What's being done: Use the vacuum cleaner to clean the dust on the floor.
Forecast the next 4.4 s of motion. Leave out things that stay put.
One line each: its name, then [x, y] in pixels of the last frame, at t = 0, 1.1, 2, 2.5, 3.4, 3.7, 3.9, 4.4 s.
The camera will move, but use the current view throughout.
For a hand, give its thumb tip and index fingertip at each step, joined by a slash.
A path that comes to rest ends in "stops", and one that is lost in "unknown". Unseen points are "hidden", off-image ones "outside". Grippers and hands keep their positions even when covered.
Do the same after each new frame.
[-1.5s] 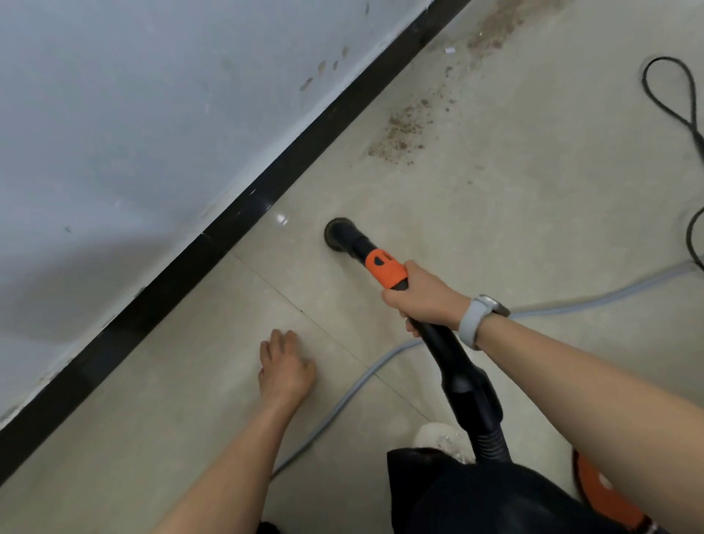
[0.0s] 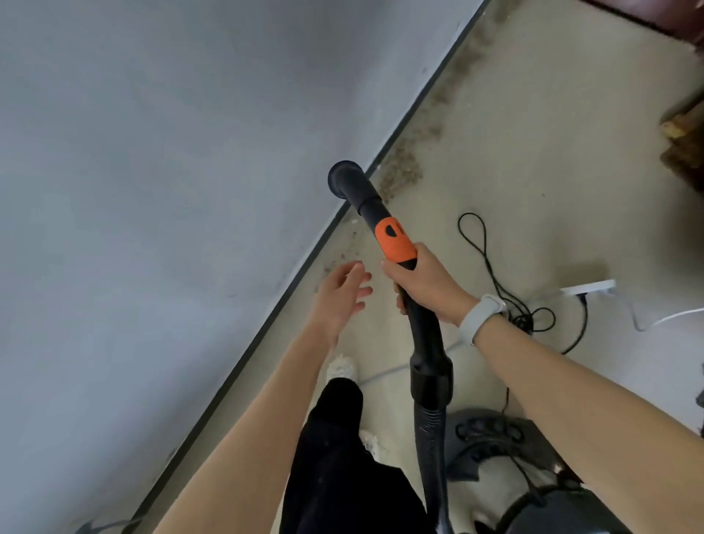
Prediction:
black and orange vacuum hose handle with brush nozzle: [395, 240] [418, 115] [396, 272] [393, 280] [375, 269] [358, 272] [344, 278] [337, 288]
left hand: [360, 263]/[365, 261] [397, 103]/[405, 106] [385, 272]/[389, 274] [383, 280]/[387, 281] [363, 267]/[368, 270] [347, 270]/[350, 274] [333, 276]/[337, 279] [326, 286]/[330, 289]
right hand: [381, 263]/[395, 261] [425, 124]/[420, 118] [402, 270]/[395, 267] [398, 281]/[395, 276] [380, 273]/[379, 267] [364, 274]/[362, 270] [351, 279]/[349, 277] [342, 290]/[339, 285]

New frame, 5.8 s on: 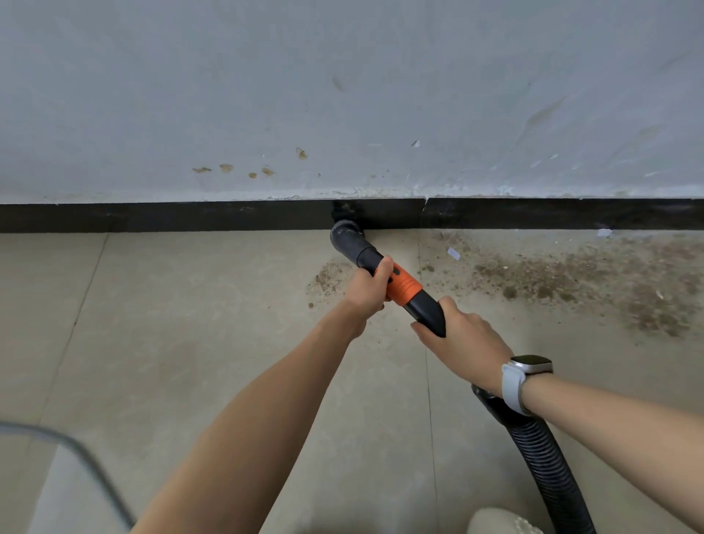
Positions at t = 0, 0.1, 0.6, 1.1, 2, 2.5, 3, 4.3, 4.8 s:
black and orange vacuum hose handle with brush nozzle: [403, 286] [427, 291] [449, 291] [360, 296] [357, 306] [311, 269] [392, 301] [413, 392] [442, 339]
left hand: [389, 256]/[390, 274] [413, 259]/[413, 278] [441, 264]/[440, 279] [348, 268]/[350, 281] [324, 311]/[316, 318] [287, 393]/[247, 345] [286, 392]/[242, 347] [312, 390]/[277, 341] [329, 397]/[303, 343]
right hand: [413, 320]/[435, 319] [438, 325]/[462, 326] [456, 331]/[480, 339] [373, 331]/[393, 326] [378, 341]/[401, 341] [329, 302]/[348, 300] [414, 338]/[435, 340] [445, 438]/[471, 434] [452, 376]/[464, 354]

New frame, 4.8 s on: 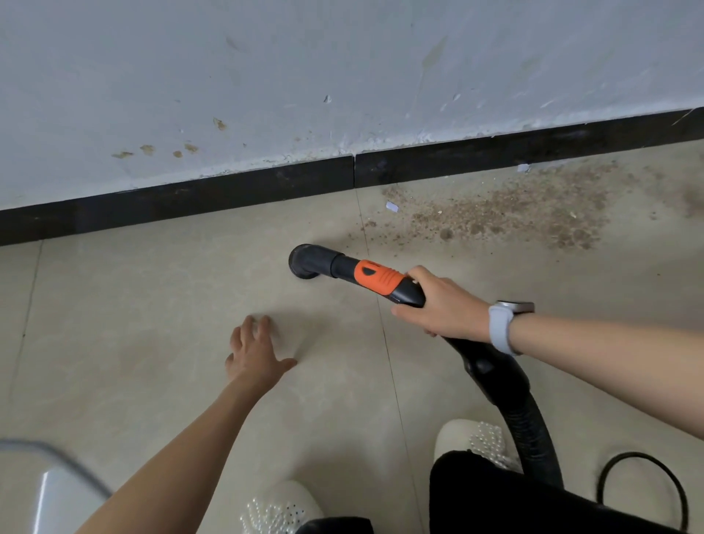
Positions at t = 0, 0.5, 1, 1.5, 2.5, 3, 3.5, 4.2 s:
black and orange vacuum hose handle with brush nozzle: [378, 277] [395, 308] [404, 351] [394, 358] [392, 232] [340, 241] [427, 215] [411, 227]
left hand: [293, 356]/[261, 313] [300, 359]/[266, 310] [301, 360]/[261, 310] [279, 351]/[259, 313] [299, 342]/[269, 300] [299, 342]/[269, 299] [301, 342]/[272, 297] [324, 336]/[302, 288]
right hand: [391, 307]/[400, 287] [385, 312]/[382, 288] [390, 355]/[382, 322] [383, 363]/[373, 331] [387, 237]/[389, 210] [337, 245]/[338, 233] [421, 219]/[430, 198] [406, 229]/[413, 207]

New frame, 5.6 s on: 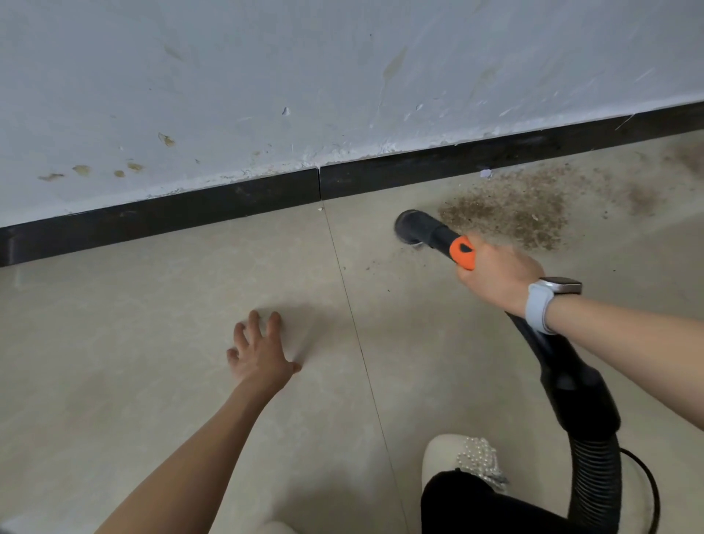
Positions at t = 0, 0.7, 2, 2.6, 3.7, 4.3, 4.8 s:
black and orange vacuum hose handle with brush nozzle: [465, 253] [510, 271] [414, 244] [611, 187] outside outside [688, 120]
left hand: [299, 359]/[272, 310] [302, 355]/[275, 312] [374, 224]/[342, 226] [114, 325]/[171, 329] unknown
right hand: [459, 257]/[465, 235] [502, 276]/[510, 254] [430, 292]/[441, 285] [661, 347]/outside outside outside [601, 73]/[590, 144]

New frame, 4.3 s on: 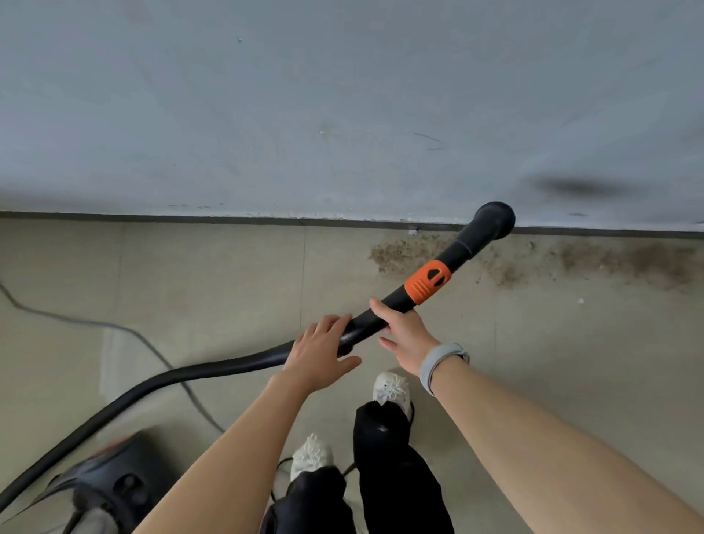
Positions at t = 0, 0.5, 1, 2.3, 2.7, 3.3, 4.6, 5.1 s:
black and orange vacuum hose handle with brush nozzle: [427, 282] [339, 307] [410, 335] [367, 329] [341, 327] [357, 300] [387, 276] [417, 275]
left hand: [360, 349]/[349, 309] [308, 371]/[294, 372] [390, 377]/[369, 384] [360, 365]/[360, 379] [342, 359]/[346, 374] [357, 337]/[360, 352] [379, 309]/[378, 324] [404, 305]/[398, 318]
right hand: [370, 298]/[376, 300] [335, 281]/[339, 294] [403, 312]/[404, 325] [357, 326]/[357, 330] [331, 326]/[333, 333] [348, 298]/[351, 299] [377, 274]/[377, 274] [410, 272]/[408, 272]

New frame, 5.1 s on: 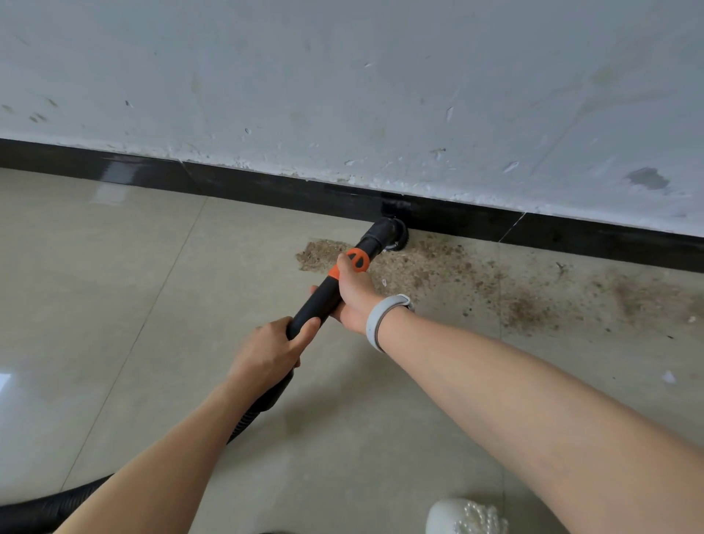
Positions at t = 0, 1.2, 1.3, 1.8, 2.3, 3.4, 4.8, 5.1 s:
black and orange vacuum hose handle with brush nozzle: [350, 264] [398, 266] [368, 267] [222, 286] [242, 273] [328, 276] [262, 288] [222, 309]
left hand: [313, 315]/[300, 344] [355, 315]/[333, 339] [323, 321]/[307, 344] [184, 352]/[187, 397] [205, 331]/[203, 375] [286, 327]/[273, 364] [224, 354]/[217, 394] [184, 376]/[179, 418]
right hand: [337, 257]/[341, 270] [384, 259]/[383, 268] [353, 262]/[353, 271] [198, 281]/[205, 292] [215, 266]/[224, 269] [315, 269]/[313, 286] [248, 285]/[245, 303] [208, 304]/[204, 325]

